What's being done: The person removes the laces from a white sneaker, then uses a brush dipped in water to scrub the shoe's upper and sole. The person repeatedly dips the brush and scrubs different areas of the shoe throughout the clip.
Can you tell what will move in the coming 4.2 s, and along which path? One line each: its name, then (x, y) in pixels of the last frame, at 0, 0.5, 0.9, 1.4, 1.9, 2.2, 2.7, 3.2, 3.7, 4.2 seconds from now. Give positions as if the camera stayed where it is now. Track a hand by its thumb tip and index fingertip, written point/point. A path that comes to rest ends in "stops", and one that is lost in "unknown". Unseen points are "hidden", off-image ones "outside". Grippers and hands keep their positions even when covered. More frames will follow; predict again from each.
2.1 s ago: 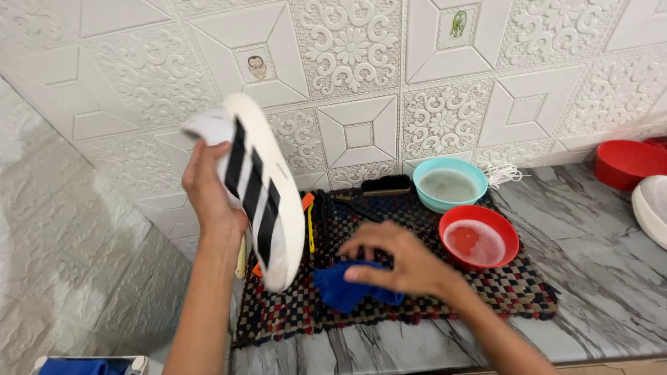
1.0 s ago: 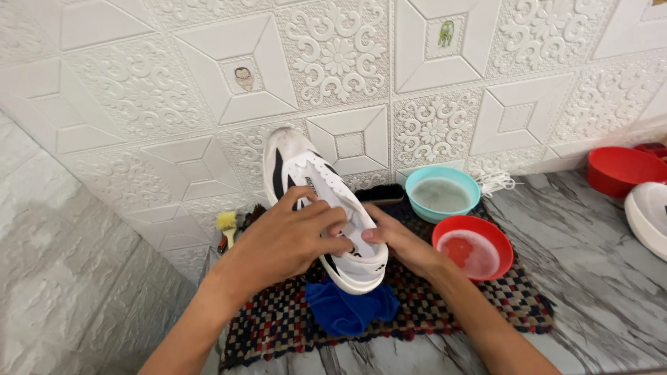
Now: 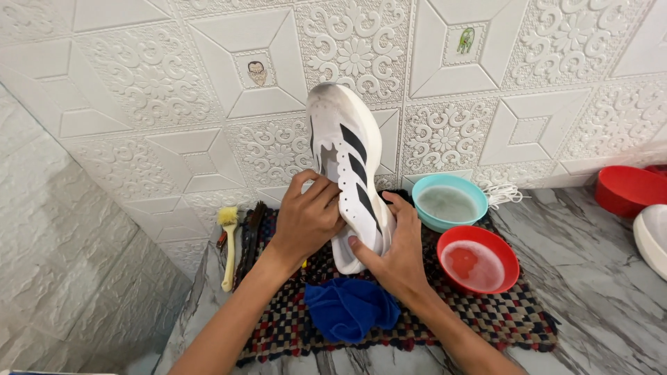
white sneaker with black stripes: (349, 175) (376, 160) (391, 149) (340, 175) (312, 195) (296, 212) (300, 213) (296, 214) (280, 205) (284, 208)
left hand: (351, 192)/(344, 196) (349, 212)/(337, 207) (310, 212)/(366, 200) (322, 194)/(339, 168) (385, 236)/(370, 183) (370, 269)/(349, 213) (362, 285)/(355, 227) (365, 284)/(356, 240) (350, 271)/(337, 220) (355, 258)/(340, 203)
right hand: (351, 240)/(387, 195) (372, 218)/(404, 190) (379, 223)/(406, 193) (349, 251)/(359, 209) (388, 215)/(402, 193) (398, 201)/(409, 179) (350, 285)/(343, 245) (342, 257)/(352, 266) (328, 276)/(339, 277) (379, 220)/(397, 190)

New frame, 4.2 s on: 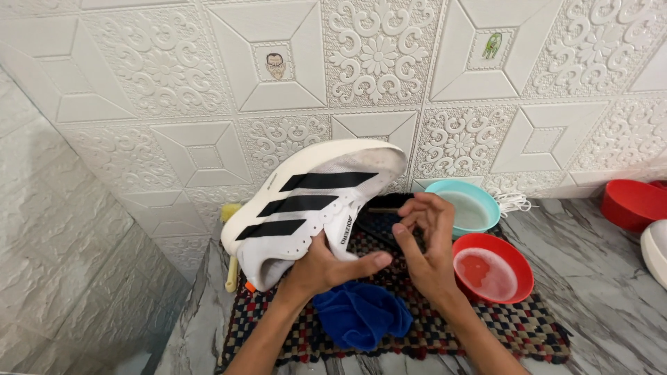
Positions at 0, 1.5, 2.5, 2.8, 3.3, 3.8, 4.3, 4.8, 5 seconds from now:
white sneaker with black stripes: (307, 208) (290, 218) (324, 228) (338, 230) (312, 220) (243, 195) (191, 205) (175, 211) (170, 213)
orange brush: (251, 285) (251, 285) (251, 285) (251, 285) (251, 285) (251, 285) (251, 285) (266, 245) (263, 243)
left hand: (384, 263)/(364, 206) (350, 242)/(343, 201) (405, 303)/(401, 230) (413, 269)/(391, 280) (372, 232)/(368, 211) (297, 190)/(300, 175) (258, 187)/(234, 160) (228, 175)/(229, 177) (220, 176)/(213, 169)
right hand: (399, 224)/(419, 194) (346, 275)/(348, 255) (380, 244)/(389, 240) (388, 249)/(389, 252) (354, 265)/(355, 243) (389, 229)/(409, 207) (326, 270)/(326, 265) (266, 247)/(286, 267) (263, 248)/(279, 266)

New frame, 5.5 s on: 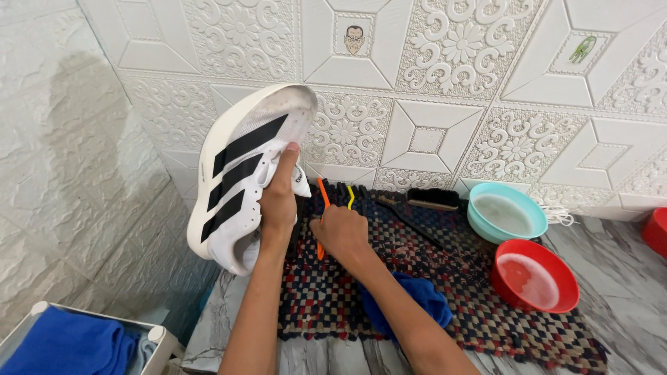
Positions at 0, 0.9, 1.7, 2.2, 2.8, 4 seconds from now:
white sneaker with black stripes: (245, 175) (246, 173) (241, 175) (237, 174) (235, 173) (231, 175)
black brush with brass bristles: hidden (300, 216) (319, 211) stops
left hand: (297, 144)/(288, 134) (296, 142)/(286, 131) (288, 144)/(278, 133) (288, 143)/(276, 135) (290, 144)/(279, 137) (278, 142)/(265, 133)
right hand: (322, 223)/(329, 235) (295, 244)/(309, 254) (309, 239)/(312, 256) (277, 254)/(279, 248) (272, 249)/(281, 261) (287, 245)/(294, 247)

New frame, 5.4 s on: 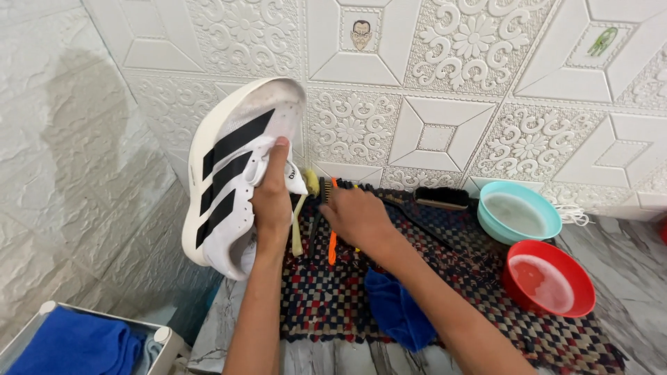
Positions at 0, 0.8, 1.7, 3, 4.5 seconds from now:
white sneaker with black stripes: (238, 172) (251, 175) (299, 177) (345, 181) (360, 188)
orange brush: (333, 231) (333, 218) (335, 243) stops
slim black brush: (377, 214) (377, 214) (377, 214) (560, 214) (548, 211)
left hand: (283, 135)/(282, 132) (303, 136)/(307, 148) (372, 158)/(360, 141) (435, 209)/(408, 169) (423, 220)/(403, 177)
right hand: (326, 210)/(339, 219) (316, 239)/(326, 254) (395, 223)/(398, 222) (555, 214)/(560, 213) (496, 214)/(514, 212)

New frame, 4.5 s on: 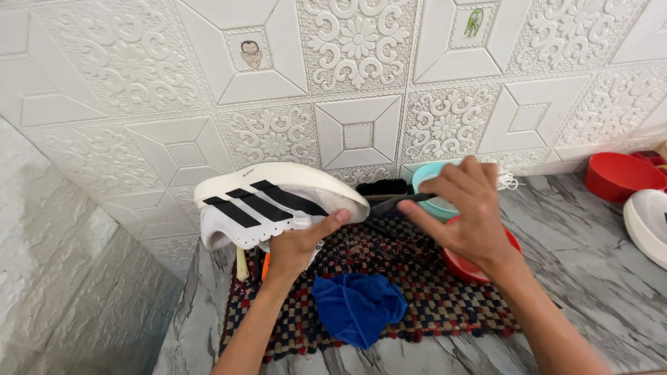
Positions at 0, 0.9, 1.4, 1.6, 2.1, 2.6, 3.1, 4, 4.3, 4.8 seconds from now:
white sneaker with black stripes: (273, 203) (224, 201) (251, 202) (265, 203) (277, 203) (280, 204) (280, 205) (281, 207) (275, 207) (273, 208)
blue cloth: (360, 306) (369, 309) (420, 326) stops
slim black brush: (409, 199) (368, 268) (389, 238) (381, 198) (377, 201) (425, 168) (461, 165) (452, 179) (465, 188) (494, 241)
left hand: (339, 222)/(317, 184) (307, 191)/(289, 183) (319, 201)/(297, 177) (327, 205)/(306, 185) (338, 218)/(324, 187) (339, 220)/(322, 185) (347, 221)/(322, 189) (353, 222)/(329, 191) (350, 219)/(326, 192) (347, 216)/(326, 193)
right hand: (400, 203)/(419, 197) (383, 306)/(396, 289) (409, 247)/(426, 252) (400, 201)/(389, 197) (358, 223)/(373, 218) (409, 174)/(420, 163) (467, 174)/(464, 169) (466, 182)/(461, 177) (486, 194)/(478, 189) (522, 254)/(506, 236)

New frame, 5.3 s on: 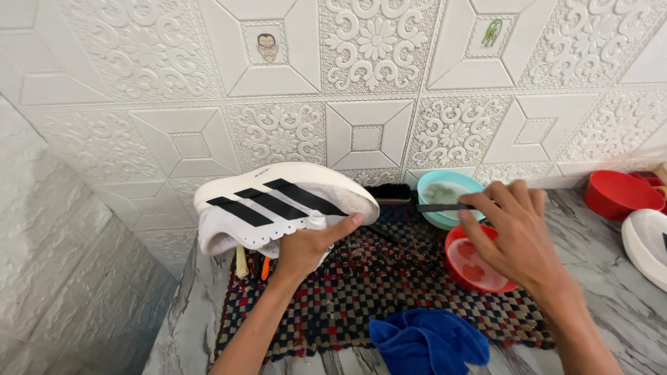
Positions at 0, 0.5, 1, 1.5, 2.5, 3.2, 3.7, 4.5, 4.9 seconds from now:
slim black brush: (456, 207) (391, 209) (392, 212) (394, 214) (394, 220) (392, 221) (391, 216) (404, 201) (396, 216)
left hand: (358, 222)/(338, 193) (345, 219)/(335, 196) (357, 224)/(343, 194) (349, 220)/(337, 191) (354, 228)/(349, 201) (351, 225)/(345, 198) (349, 221)/(340, 188) (348, 220)/(340, 191) (356, 228)/(345, 197)
right hand: (463, 216)/(461, 205) (379, 216)/(400, 208) (378, 220)/(401, 211) (380, 221)/(403, 211) (384, 223)/(407, 214) (378, 228)/(404, 220) (384, 217)/(407, 212) (387, 202)/(414, 204) (383, 217)/(407, 215)

